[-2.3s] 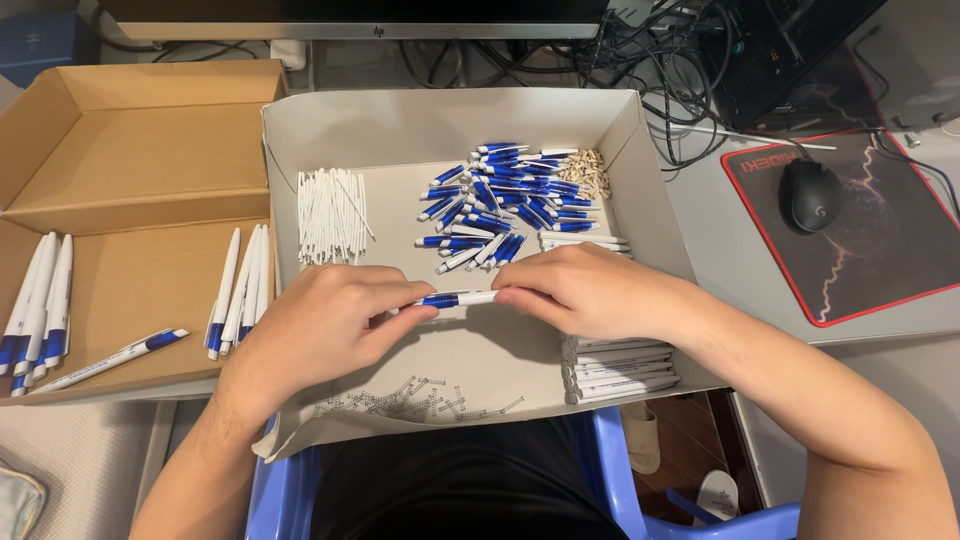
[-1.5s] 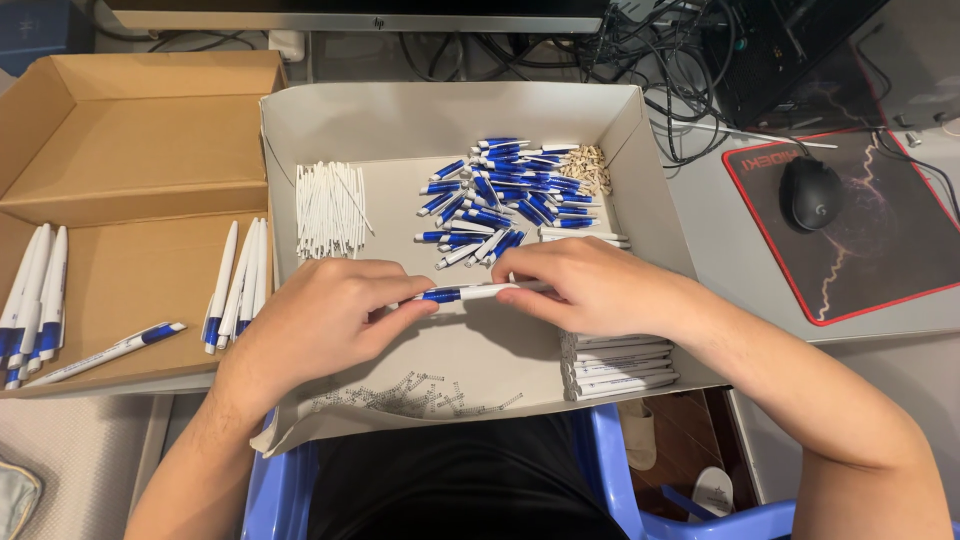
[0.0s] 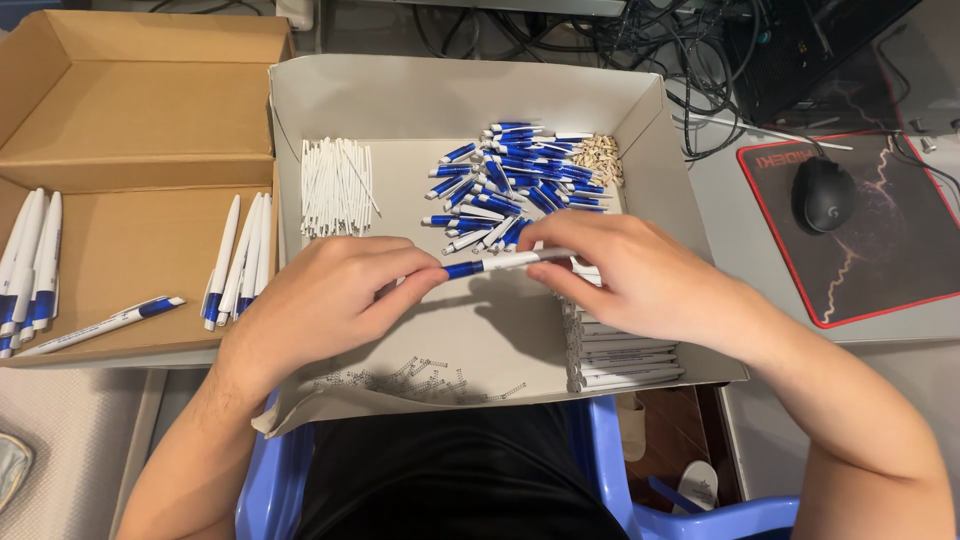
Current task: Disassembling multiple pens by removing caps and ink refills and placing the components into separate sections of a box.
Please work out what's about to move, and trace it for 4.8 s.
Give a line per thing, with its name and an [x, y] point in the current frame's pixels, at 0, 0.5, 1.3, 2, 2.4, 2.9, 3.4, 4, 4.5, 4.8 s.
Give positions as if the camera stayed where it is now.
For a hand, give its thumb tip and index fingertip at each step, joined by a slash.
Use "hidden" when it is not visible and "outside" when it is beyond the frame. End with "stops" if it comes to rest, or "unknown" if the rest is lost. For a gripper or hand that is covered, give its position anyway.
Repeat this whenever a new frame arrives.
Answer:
blue pen cap with white clip (first): [462, 270] [468, 295] [463, 277] [446, 283] [436, 291] [443, 274] [419, 172] [436, 168] [447, 165] [447, 165]
white pen barrel (first): [528, 258] [527, 280] [556, 265] [564, 260] [561, 264] [561, 264] [563, 262] [561, 263] [565, 266] [550, 310]
thin white ink refill (first): hidden hidden [505, 270] [511, 259] [508, 264] [507, 263] [507, 260] [508, 261] [511, 259] [500, 323]
left hand: [434, 271]/[436, 291] [446, 314]/[449, 296] [430, 274]/[448, 266] [432, 288]/[446, 273] [434, 281]/[454, 267] [428, 278]/[434, 271] [421, 176]/[438, 185] [428, 159]/[430, 166] [442, 331]/[434, 335] [448, 329]/[437, 339]
right hand: [534, 261]/[516, 254] [538, 275]/[523, 283] [557, 272]/[541, 261] [558, 268]/[552, 263] [556, 272]/[550, 267] [555, 273]/[549, 268] [557, 270]/[551, 265] [560, 272]/[550, 266] [562, 272]/[552, 266] [562, 313]/[545, 313]

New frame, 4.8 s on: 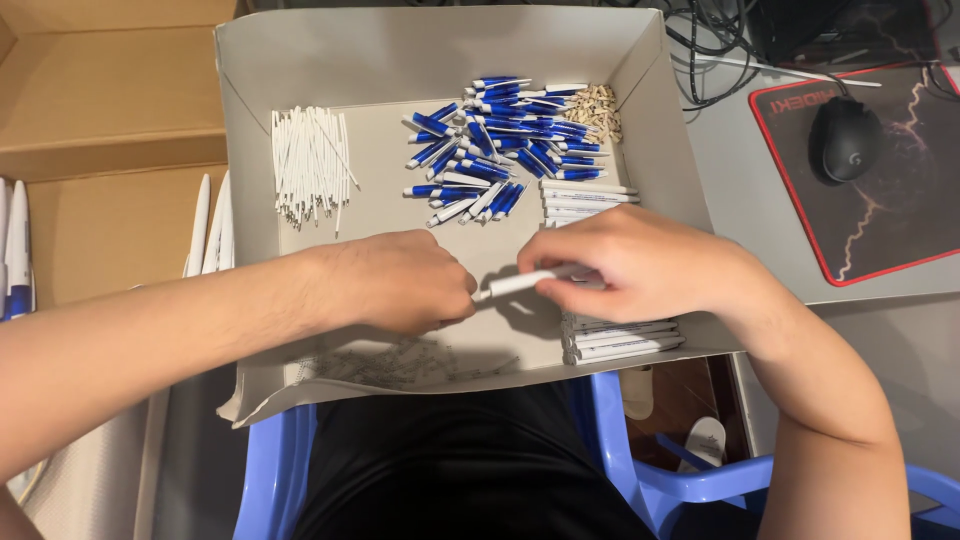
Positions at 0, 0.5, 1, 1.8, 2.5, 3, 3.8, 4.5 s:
white pen barrel (first): [534, 279] [535, 301] [533, 300] [534, 268] [533, 269] [534, 266] [549, 270] [551, 274]
thin white ink refill (first): [482, 295] [481, 328] [477, 328] [473, 280] [449, 278] [412, 276] [468, 273] [419, 226]
small metal spring (first): hidden hidden hidden hidden hidden [459, 275] [502, 271] [514, 273]
left hand: [434, 302]/[423, 313] [504, 108]/[513, 121] [569, 57]/[608, 52] [472, 298]/[470, 284] [406, 284]/[423, 280] [326, 281]/[345, 282] [398, 271]/[405, 280] [365, 208]/[344, 215]
right hand: [547, 282]/[530, 283] [547, 306]/[533, 304] [544, 306]/[528, 303] [536, 279]/[522, 266] [534, 278]/[519, 267] [535, 276]/[523, 265] [537, 272]/[530, 275] [545, 273]/[535, 284]

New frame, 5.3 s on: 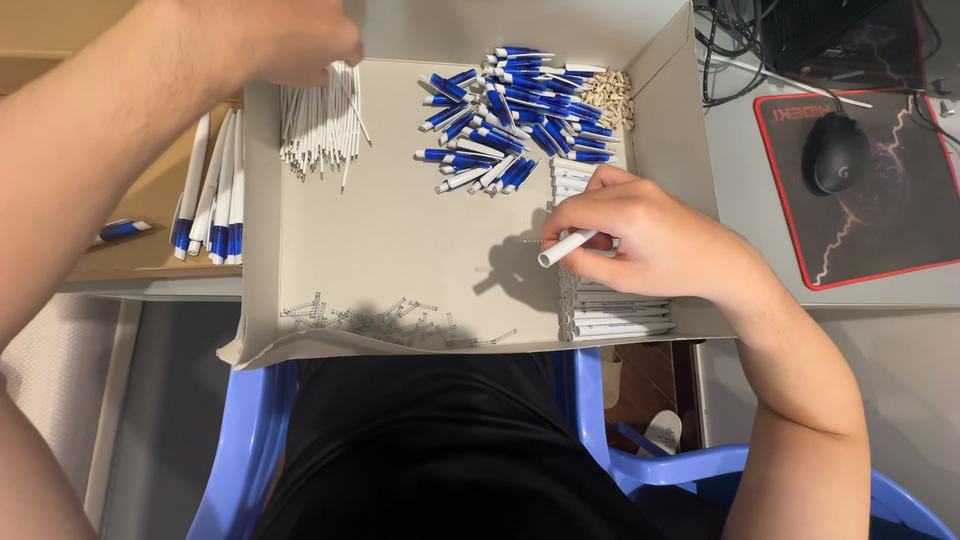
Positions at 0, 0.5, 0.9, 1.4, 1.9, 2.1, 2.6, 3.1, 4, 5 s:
white pen barrel (first): [570, 245] [577, 250] [601, 205] [610, 221] [605, 211] [605, 211] hidden hidden hidden hidden
small metal spring (first): [531, 241] [538, 248] [475, 278] [403, 313] hidden hidden hidden hidden hidden hidden
blue pen cap with white clip (second): [182, 234] [182, 234] [182, 234] [182, 234] [182, 234] [182, 234] [182, 234] [170, 232] hidden [483, 201]
white pen barrel (second): [195, 166] [195, 166] [195, 166] [195, 166] [195, 166] [195, 166] [195, 166] [180, 150] [549, 230] [546, 188]
left hand: [308, 58]/[318, 61] [527, 257]/[520, 254] [432, 254]/[398, 267] [371, 285]/[348, 303] [166, 72]/[171, 76] [172, 146]/[150, 146] [210, 195]/[192, 178] [203, 168]/[179, 183] [506, 253]/[526, 231] [477, 199]/[490, 185]
right hand: [559, 248]/[547, 253] [552, 257]/[544, 256] [596, 220]/[580, 207] [615, 230]/[597, 214] [610, 228]/[605, 216] [598, 218]/[594, 211] [594, 216]/[590, 216] [593, 219]/[585, 215] [559, 257]/[541, 241] [580, 213]/[567, 220]

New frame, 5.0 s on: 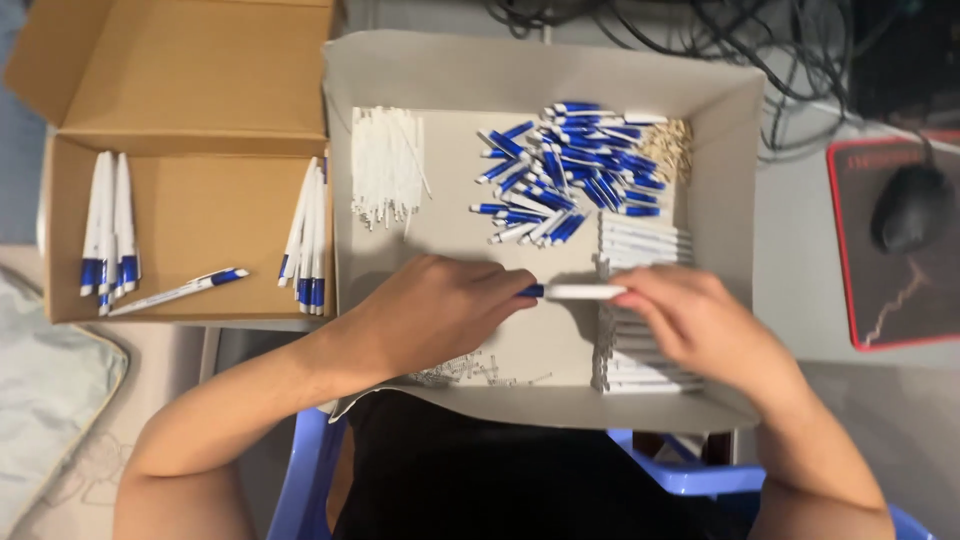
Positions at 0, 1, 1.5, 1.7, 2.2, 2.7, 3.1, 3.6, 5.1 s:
blue pen cap with white clip (second): [528, 291] [510, 330] [504, 330] [505, 331] [507, 328] [504, 329] [492, 334] [497, 333] [505, 336]
white pen barrel (second): [588, 293] [582, 332] [578, 332] [577, 331] [584, 329] [579, 330] [574, 334] [577, 335] [587, 342]
left hand: [523, 303]/[536, 286] [484, 331]/[506, 328] [477, 333]/[500, 329] [479, 333]/[502, 329] [478, 330]/[502, 328] [476, 328]/[501, 329] [465, 334]/[488, 332] [466, 335]/[492, 333] [474, 339]/[501, 337]
right hand: [619, 301]/[607, 302] [608, 329]/[598, 331] [615, 324]/[609, 323] [618, 315]/[617, 335] [614, 324]/[617, 324] [618, 321]/[613, 328] [614, 334]/[608, 320] [617, 331]/[617, 334] [617, 345]/[613, 329]

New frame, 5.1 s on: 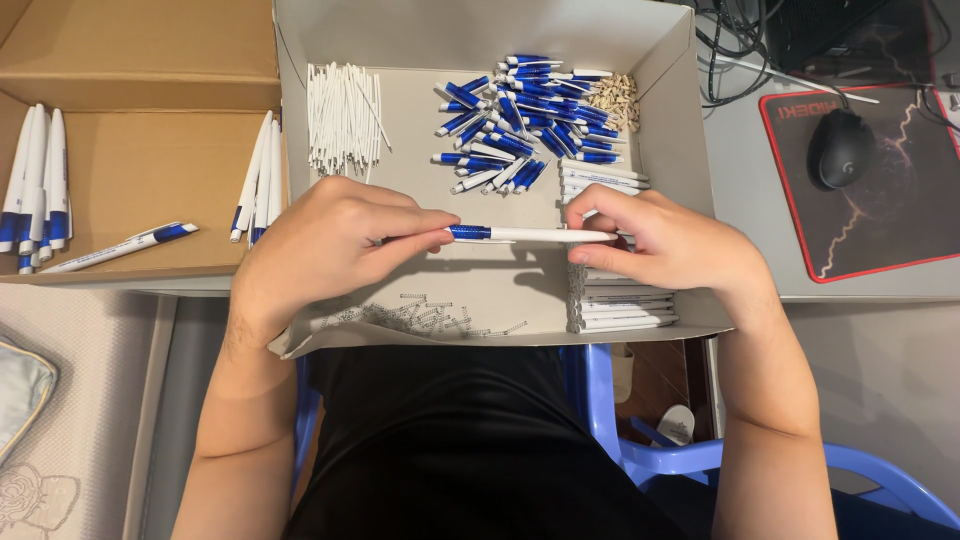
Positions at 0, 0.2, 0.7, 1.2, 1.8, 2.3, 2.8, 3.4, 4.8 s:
blue pen cap with white clip (second): [470, 233] [471, 233] [471, 234] [473, 236] [472, 237] [473, 236] [472, 232] [452, 196] [461, 163]
white pen barrel (second): [552, 235] [552, 234] [552, 236] [554, 240] [550, 240] [552, 238] [557, 230] [564, 219] [585, 223]
thin white ink refill (second): hidden hidden hidden hidden hidden hidden hidden [497, 209] [515, 221]
left hand: [437, 234]/[464, 229] [438, 235]/[464, 228] [440, 235]/[465, 228] [440, 235]/[464, 232] [439, 232]/[460, 234] [439, 234]/[459, 233] [439, 230]/[459, 232] [422, 196]/[447, 183] [455, 170]/[474, 160]
right hand: [583, 250]/[577, 234] [584, 241]/[575, 236] [581, 240]/[554, 220] [578, 250]/[571, 238] [575, 231]/[563, 244] [578, 235]/[556, 228] [578, 233]/[563, 228] [582, 225]/[567, 218] [606, 232]/[597, 220]

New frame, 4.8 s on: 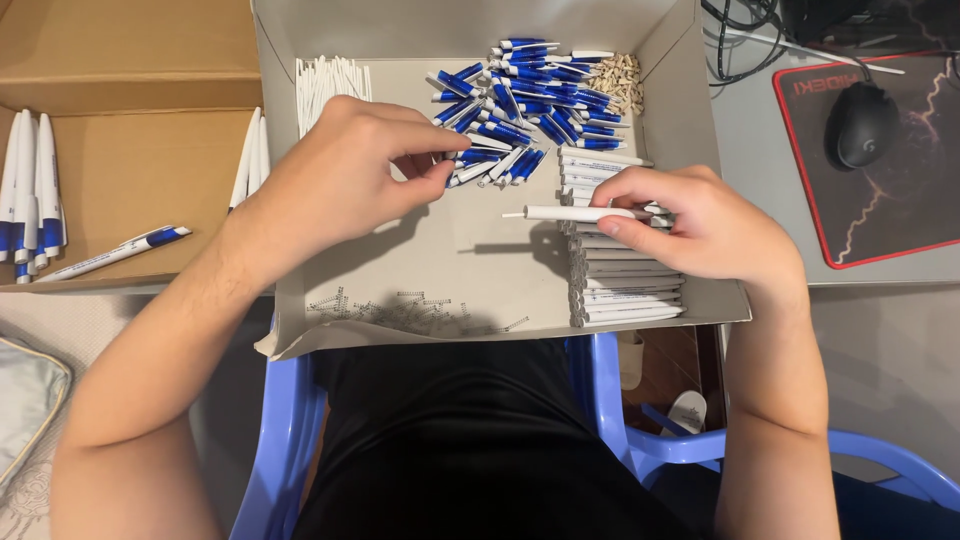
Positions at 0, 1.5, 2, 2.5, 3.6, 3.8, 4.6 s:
blue pen cap with white clip (second): [453, 156] hidden [463, 67] hidden hidden hidden hidden
white pen barrel (second): [586, 214] [582, 226] [583, 233] [577, 240] [579, 229] [579, 229] [585, 222]
thin white ink refill (second): [513, 214] [511, 232] [511, 246] [507, 255] [509, 239] [498, 232] [458, 213]
left hand: [447, 164]/[466, 152] [463, 125]/[457, 127] [471, 262]/[471, 258] [591, 65]/[599, 73] [494, 242]/[500, 243] [475, 227]/[479, 239] [378, 202]/[395, 215]
right hand: [608, 224]/[599, 211] [605, 235]/[598, 222] [605, 242]/[597, 231] [600, 246]/[595, 238] [595, 235]/[589, 225] [595, 234]/[589, 226] [602, 226]/[592, 221]

